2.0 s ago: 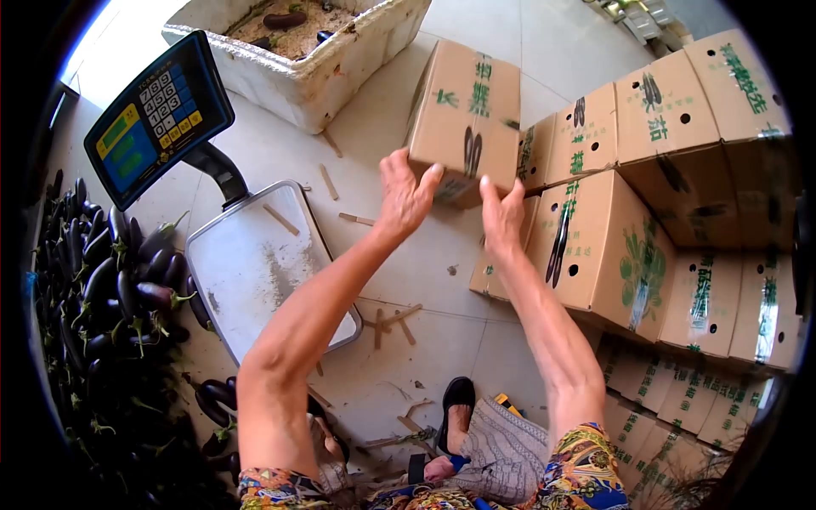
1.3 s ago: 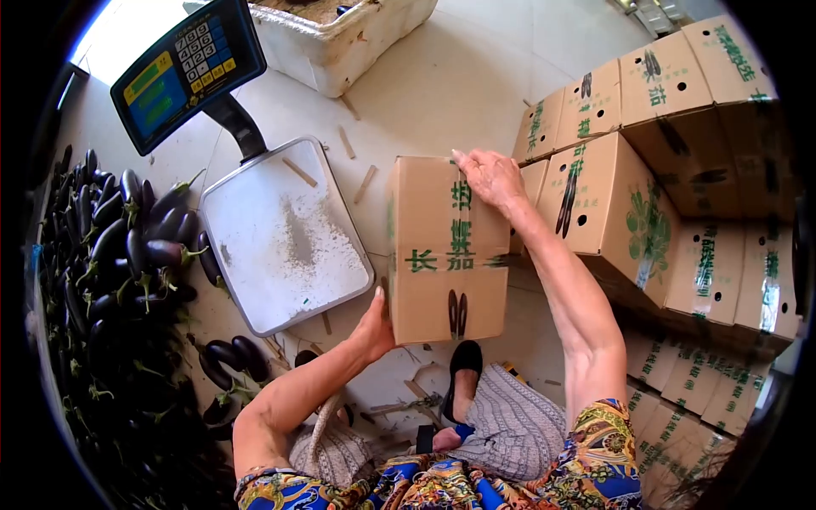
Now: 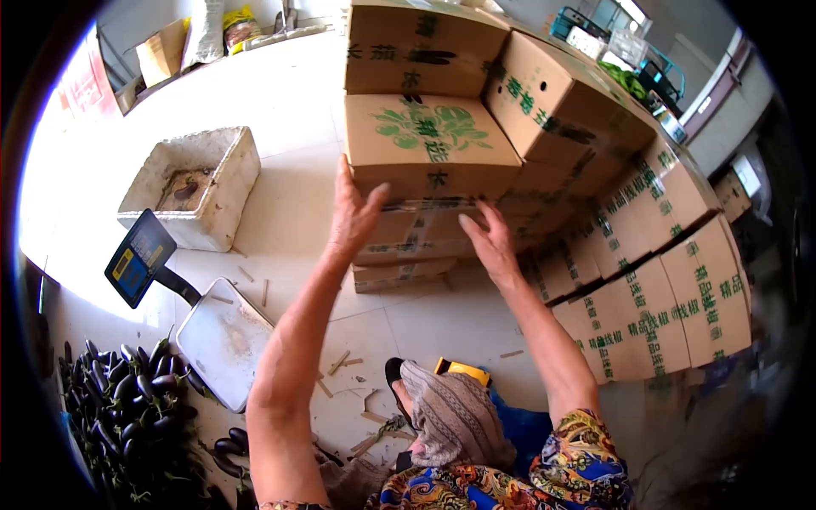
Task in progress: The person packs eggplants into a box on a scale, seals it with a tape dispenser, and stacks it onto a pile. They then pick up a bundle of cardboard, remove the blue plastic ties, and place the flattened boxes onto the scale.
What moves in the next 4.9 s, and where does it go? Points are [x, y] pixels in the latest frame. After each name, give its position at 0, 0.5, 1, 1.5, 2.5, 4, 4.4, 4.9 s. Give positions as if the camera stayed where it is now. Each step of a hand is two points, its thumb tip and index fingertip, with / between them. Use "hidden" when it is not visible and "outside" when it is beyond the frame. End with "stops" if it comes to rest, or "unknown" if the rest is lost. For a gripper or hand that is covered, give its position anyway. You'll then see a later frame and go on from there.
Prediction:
sealed cardboard box with green print: [431, 147] [411, 175] stops
left hand: [384, 185]/[344, 154] [300, 366]/[301, 351] [294, 429]/[300, 399] [284, 438]/[285, 416] [343, 356]/[344, 355] [693, 472]/[678, 473] [711, 434]/[697, 437] [710, 428]/[703, 432]
right hand: [459, 220]/[477, 198] [447, 370]/[444, 340] [373, 350]/[376, 322] [403, 362]/[411, 341] outside unknown

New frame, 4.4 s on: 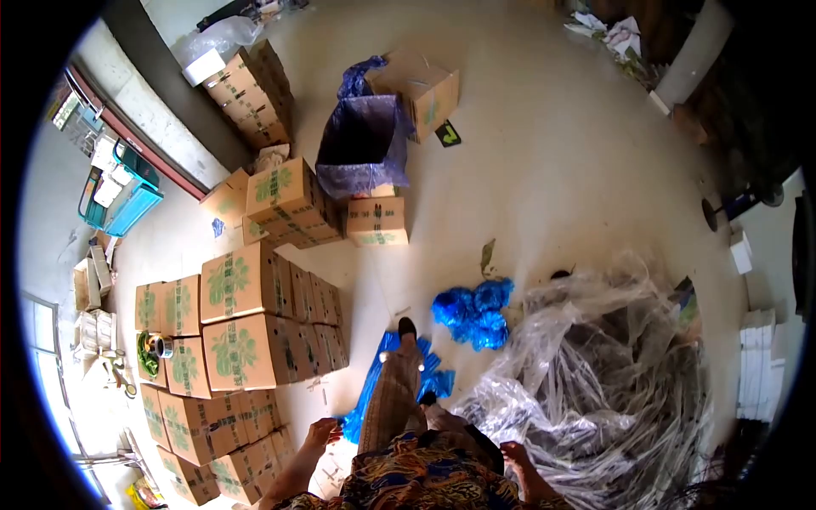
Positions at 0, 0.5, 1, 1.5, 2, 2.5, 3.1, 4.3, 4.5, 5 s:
strapped bundle of flattened cardboard: [432, 99] [432, 99] [432, 99] [432, 99] [432, 99] [433, 104] [453, 90] [541, 147] [559, 151] [570, 156]
strapped bundle of flattened cardboard: [412, 80] [412, 80] [412, 80] [412, 80] [412, 80] [412, 80] [404, 81] [462, 68] [466, 77] [458, 107]
left hand: [334, 420]/[337, 420] [381, 313]/[383, 318] [447, 187]/[446, 191] [457, 111]/[454, 117] [433, 76]/[427, 82] [425, 82]/[421, 83] [449, 73]/[450, 73] [567, 112]/[569, 110] [582, 121]/[583, 118] [598, 124]/[599, 120]
right hand: [503, 443]/[499, 445] [548, 347]/[546, 353] [589, 221]/[586, 228] [529, 110]/[529, 115] [480, 66]/[481, 70] [421, 60]/[422, 59] [418, 63]/[420, 64] [462, 48]/[459, 47] [474, 54]/[467, 53] [455, 76]/[460, 74]

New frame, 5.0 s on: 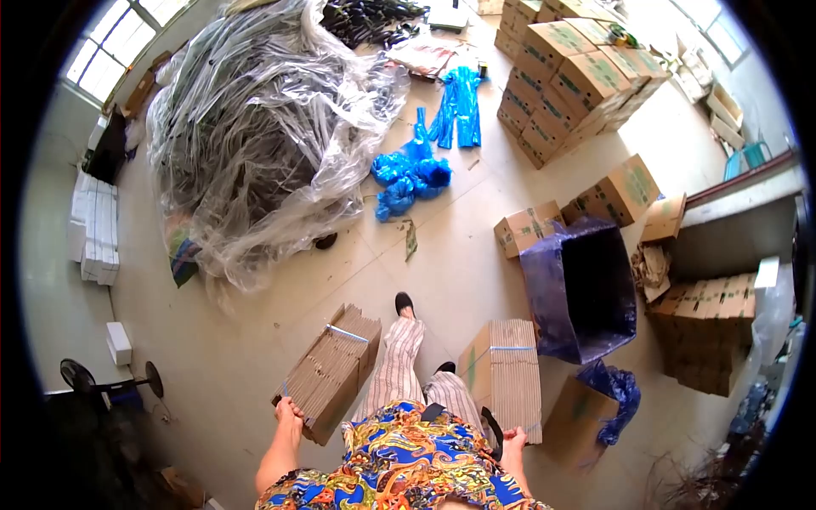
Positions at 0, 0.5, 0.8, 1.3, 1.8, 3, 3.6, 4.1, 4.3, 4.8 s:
strapped bundle of flattened cardboard: [329, 370] [341, 317] [332, 277] [341, 218] [349, 167] [347, 104] [350, 92] stops
strapped bundle of flattened cardboard: [502, 380] [516, 290] [503, 239] [509, 190] [502, 147] [495, 124] [489, 106] [508, 76] [521, 67] [525, 84]
left hand: [288, 396]/[287, 401] [295, 331]/[292, 337] [290, 270]/[289, 274] [303, 189]/[300, 190] [312, 121]/[310, 121] [328, 56]/[327, 55] [341, 42]/[339, 39] stops
right hand: [521, 425]/[516, 428] [543, 317]/[537, 321] [529, 248]/[524, 251] [530, 175]/[526, 175] [516, 110]/[508, 109] [508, 87]/[503, 92] [496, 59]/[493, 61] [516, 14]/[513, 15] [518, 6]/[515, 6] [508, 36]/[510, 48]

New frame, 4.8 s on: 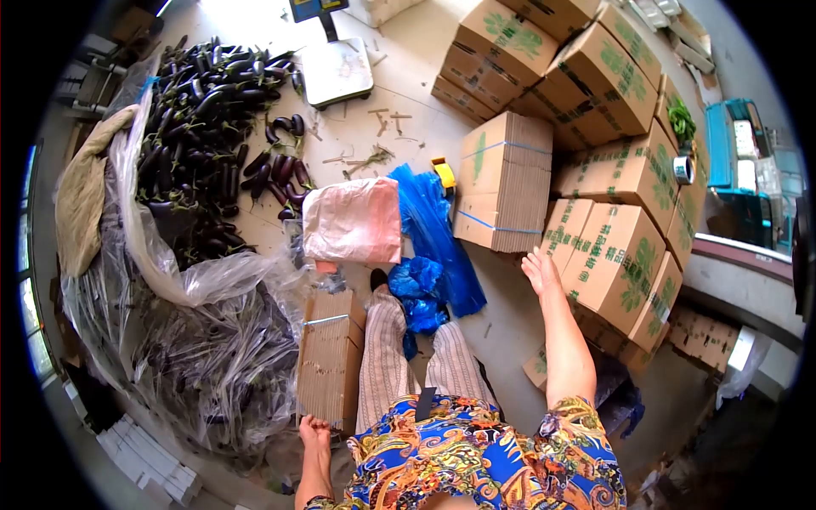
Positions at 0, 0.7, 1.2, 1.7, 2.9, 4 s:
strapped bundle of flattened cardboard: [330, 358] [244, 287] [234, 88] [338, 5] [392, 1] [407, 28]
white foam box: [389, 8] [389, 8] [389, 8] [389, 8] [389, 8] outside
left hand: [309, 413]/[308, 421] [215, 359]/[212, 367] [188, 118]/[182, 125] outside outside outside
right hand: [536, 246]/[533, 247] [404, 229]/[410, 222] [394, 112]/[410, 117] [433, 53]/[441, 73] [414, 29]/[416, 43] [427, 42]/[436, 44]

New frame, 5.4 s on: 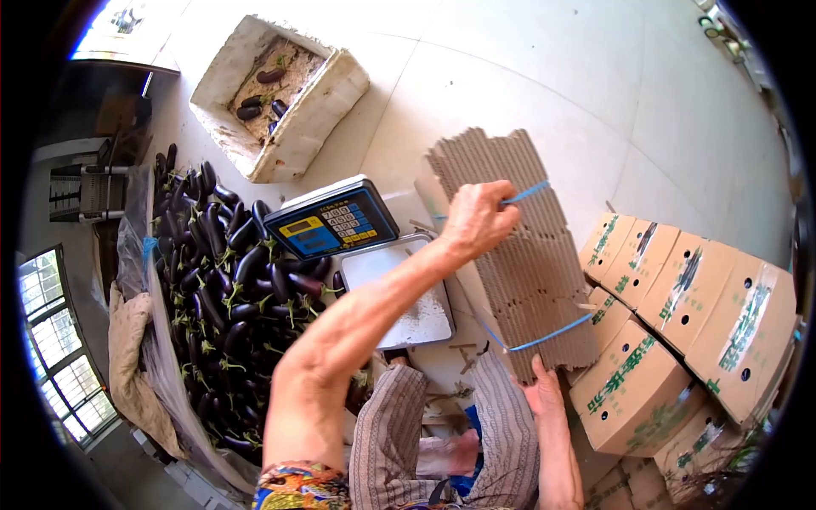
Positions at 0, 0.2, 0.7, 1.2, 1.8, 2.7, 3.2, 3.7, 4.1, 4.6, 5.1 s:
strapped bundle of flattened cardboard: [513, 252] [469, 206] [410, 148] [381, 157] [376, 174] [417, 174] stops
stool covered with a pink sack: [446, 455] [446, 455] [446, 455] [446, 455] [446, 455] [446, 455] [424, 453] [426, 457] [428, 420] hidden hidden
left hand: [507, 203]/[505, 205] [420, 146]/[423, 144] [354, 122]/[331, 89] [466, 167]/[458, 120] [362, 396]/[359, 378] outside [394, 478]/[391, 469] [405, 432]/[406, 423] [396, 409]/[398, 402] [375, 431]/[369, 429] [397, 420]/[392, 423]
right hand: [538, 358]/[532, 348] [503, 309]/[502, 297] [434, 247]/[457, 225] [404, 266]/[431, 245] [396, 291]/[413, 267] outside [442, 427]/[447, 421] [421, 344]/[427, 341] [402, 334]/[407, 331] [399, 319]/[396, 312] [387, 360]/[385, 356]

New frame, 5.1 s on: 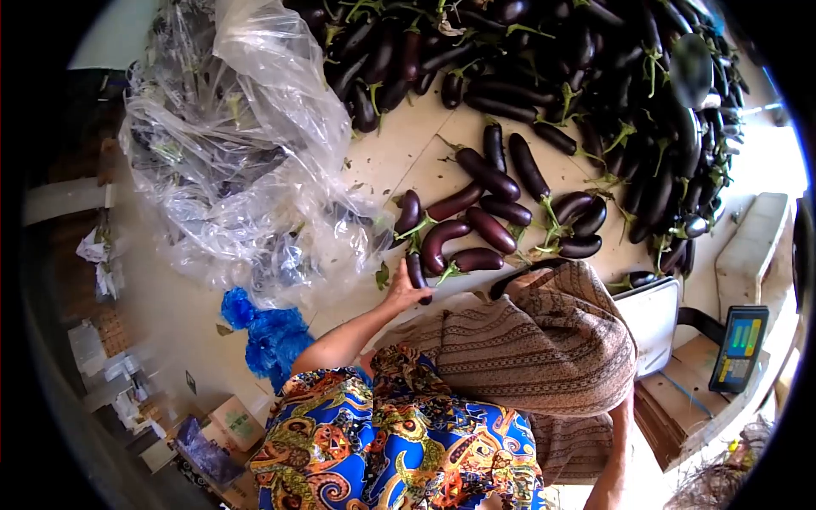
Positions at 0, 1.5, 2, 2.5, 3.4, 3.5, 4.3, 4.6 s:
large dark purple eggplant: hidden [653, 181] [667, 183] [634, 245] [546, 213] [536, 195] [566, 177] [566, 177]
left hand: [434, 292]/[403, 256] [547, 241]/[547, 239] [664, 202]/[645, 175] [609, 222]/[612, 246] [534, 222]/[529, 199] [525, 214]/[515, 176] [531, 190]/[550, 157] [546, 170]/[553, 138]
right hand: [607, 376]/[605, 368] [649, 452]/[660, 444] [637, 426]/[646, 414] [641, 418]/[650, 405] [640, 408]/[651, 397] [639, 410]/[649, 398] [639, 409]/[649, 395] [636, 416]/[646, 402]

